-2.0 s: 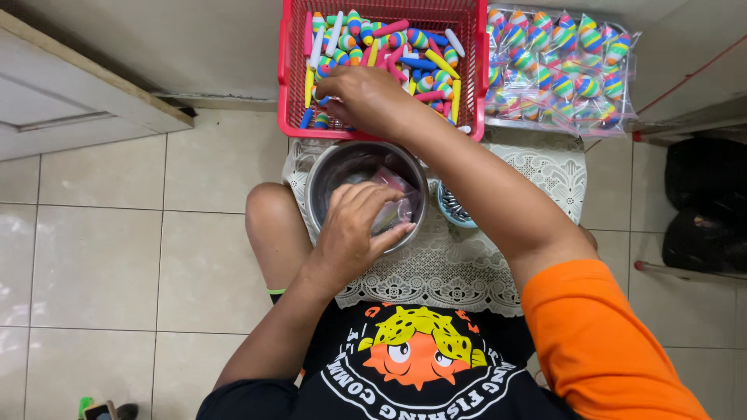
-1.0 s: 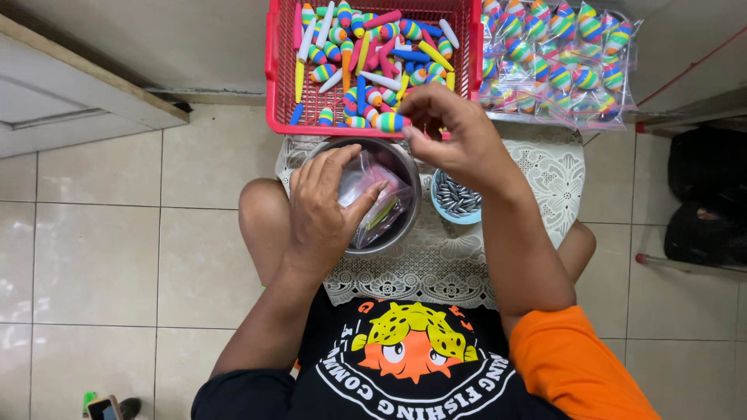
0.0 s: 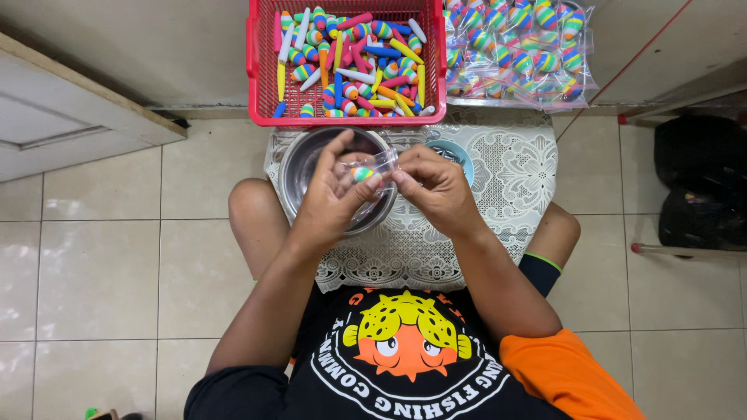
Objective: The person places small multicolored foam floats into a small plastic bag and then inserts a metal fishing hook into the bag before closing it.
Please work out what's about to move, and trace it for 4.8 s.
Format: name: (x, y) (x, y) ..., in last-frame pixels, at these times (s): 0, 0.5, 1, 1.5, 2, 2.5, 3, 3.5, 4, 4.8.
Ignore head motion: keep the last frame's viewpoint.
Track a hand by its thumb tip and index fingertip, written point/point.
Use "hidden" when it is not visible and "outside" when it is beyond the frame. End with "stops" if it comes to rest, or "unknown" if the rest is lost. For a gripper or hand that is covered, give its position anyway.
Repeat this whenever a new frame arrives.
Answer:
rainbow-striped foam float: (363, 175) (354, 175) (368, 192) (360, 188) (354, 183) (389, 191) (398, 200) (409, 208) stops
small clear zip bag: (373, 170) (373, 177) (376, 188) (374, 186) (375, 185) (397, 181) (405, 189) (408, 196) stops
left hand: (376, 180)/(348, 134) (371, 178)/(356, 143) (359, 176)/(359, 173) (376, 188)/(371, 183) (371, 183)/(366, 176) (378, 181)/(373, 181) (406, 198)/(407, 191) (403, 201)/(409, 189) (408, 203)/(413, 197) (411, 206)/(413, 201)
right hand: (392, 174)/(386, 180) (397, 182)/(394, 191) (398, 192)/(397, 194) (397, 194)/(396, 199) (404, 187)/(407, 200) (402, 188)/(402, 183) (403, 198)/(405, 190) (418, 196)/(417, 201) (413, 197)/(414, 197) (412, 201)/(410, 197)

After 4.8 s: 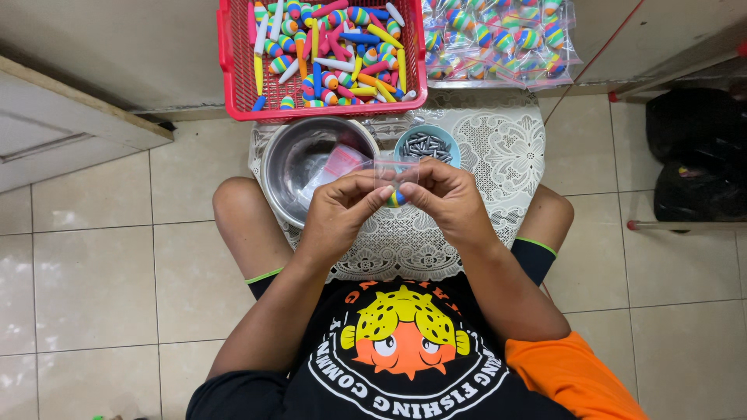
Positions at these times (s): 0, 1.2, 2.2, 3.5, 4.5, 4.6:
left hand: (394, 191)/(397, 185) (384, 173)/(390, 169) (401, 192)/(398, 170) (395, 181)/(396, 176) (397, 184)/(394, 190) (396, 184)/(392, 188)
right hand: (396, 185)/(394, 182) (404, 185)/(398, 194) (414, 181)/(406, 181) (407, 185)/(406, 174) (399, 189)/(400, 187) (400, 190)/(403, 190)

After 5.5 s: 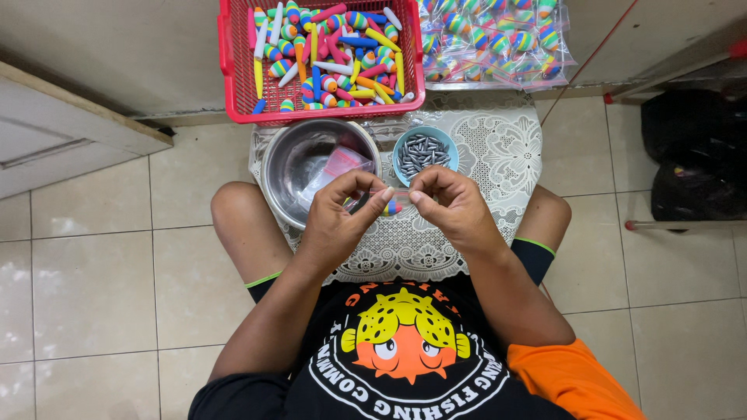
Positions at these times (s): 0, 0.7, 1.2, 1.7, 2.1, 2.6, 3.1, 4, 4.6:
rainbow-striped foam float: (391, 208) hidden hidden (459, 79) (427, 13) hidden hidden hidden hidden
small clear zip bag: (396, 201) (428, 216) (439, 217) (461, 79) (429, 12) hidden hidden hidden hidden
left hand: (395, 191)/(389, 192) (421, 213)/(418, 210) (437, 218)/(432, 215) (408, 197)/(402, 179) (403, 190)/(396, 172) (403, 190)/(396, 170) (399, 193)/(394, 175) (329, 174)/(328, 159) (333, 180)/(327, 178)
right hand: (410, 197)/(410, 195) (411, 218)/(405, 207) (413, 217)/(430, 223) (475, 84)/(462, 76) (440, 22)/(430, 0) (430, 71)/(441, 8) (426, 63)/(434, 33) (422, 235)/(412, 233) (362, 192)/(360, 184)

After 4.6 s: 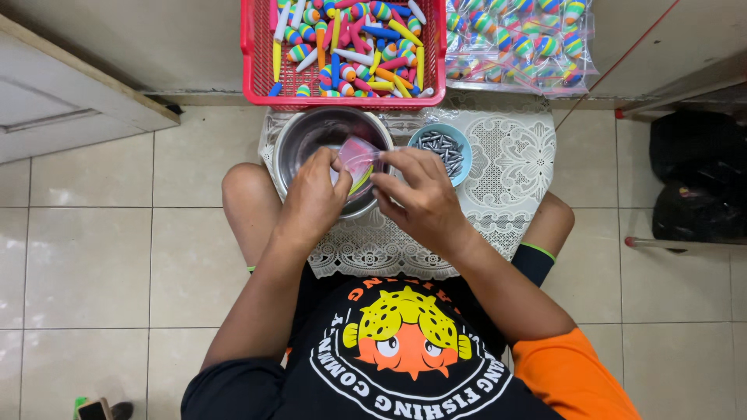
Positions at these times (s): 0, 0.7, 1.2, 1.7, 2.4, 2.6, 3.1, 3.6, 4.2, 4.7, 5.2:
small clear zip bag: hidden hidden hidden (353, 155) (376, 143) (388, 131) (381, 144) (393, 163) (420, 167) (416, 173) (414, 172)
pack of pink-edged plastic bags: (355, 167) (346, 179) (347, 177) (348, 172) (356, 160) stops
left hand: (343, 172)/(337, 169) (342, 166)/(336, 173) (339, 164)/(334, 170) (340, 165)/(335, 170) (385, 172)/(379, 162) (388, 148)/(390, 150) (402, 152)/(412, 146) (408, 180)/(377, 108) (425, 185)/(422, 156) (427, 188)/(432, 152) (403, 175)/(407, 161)
right hand: (373, 186)/(371, 178) (348, 168)/(353, 167) (348, 164)/(351, 165) (359, 161)/(363, 158) (392, 145)/(391, 141) (413, 131)/(409, 120) (410, 145)/(410, 141) (430, 145)/(428, 171) (474, 152)/(438, 150) (413, 182)/(413, 176) (426, 185)/(433, 167)

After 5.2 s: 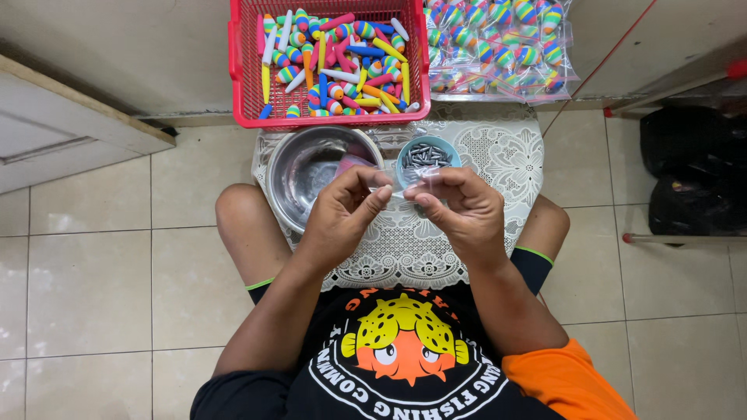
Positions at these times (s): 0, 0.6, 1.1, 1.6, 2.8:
small clear zip bag: (403, 187) (399, 189) (402, 180) (398, 203) (350, 192)
left hand: (392, 190)/(396, 176) (380, 184)/(384, 182) (392, 201)/(366, 150) (411, 217)/(414, 184) (374, 202)/(361, 173)
right hand: (416, 199)/(421, 181) (418, 202)/(411, 189) (425, 198)/(414, 180) (405, 216)/(390, 206) (349, 102)/(339, 94)

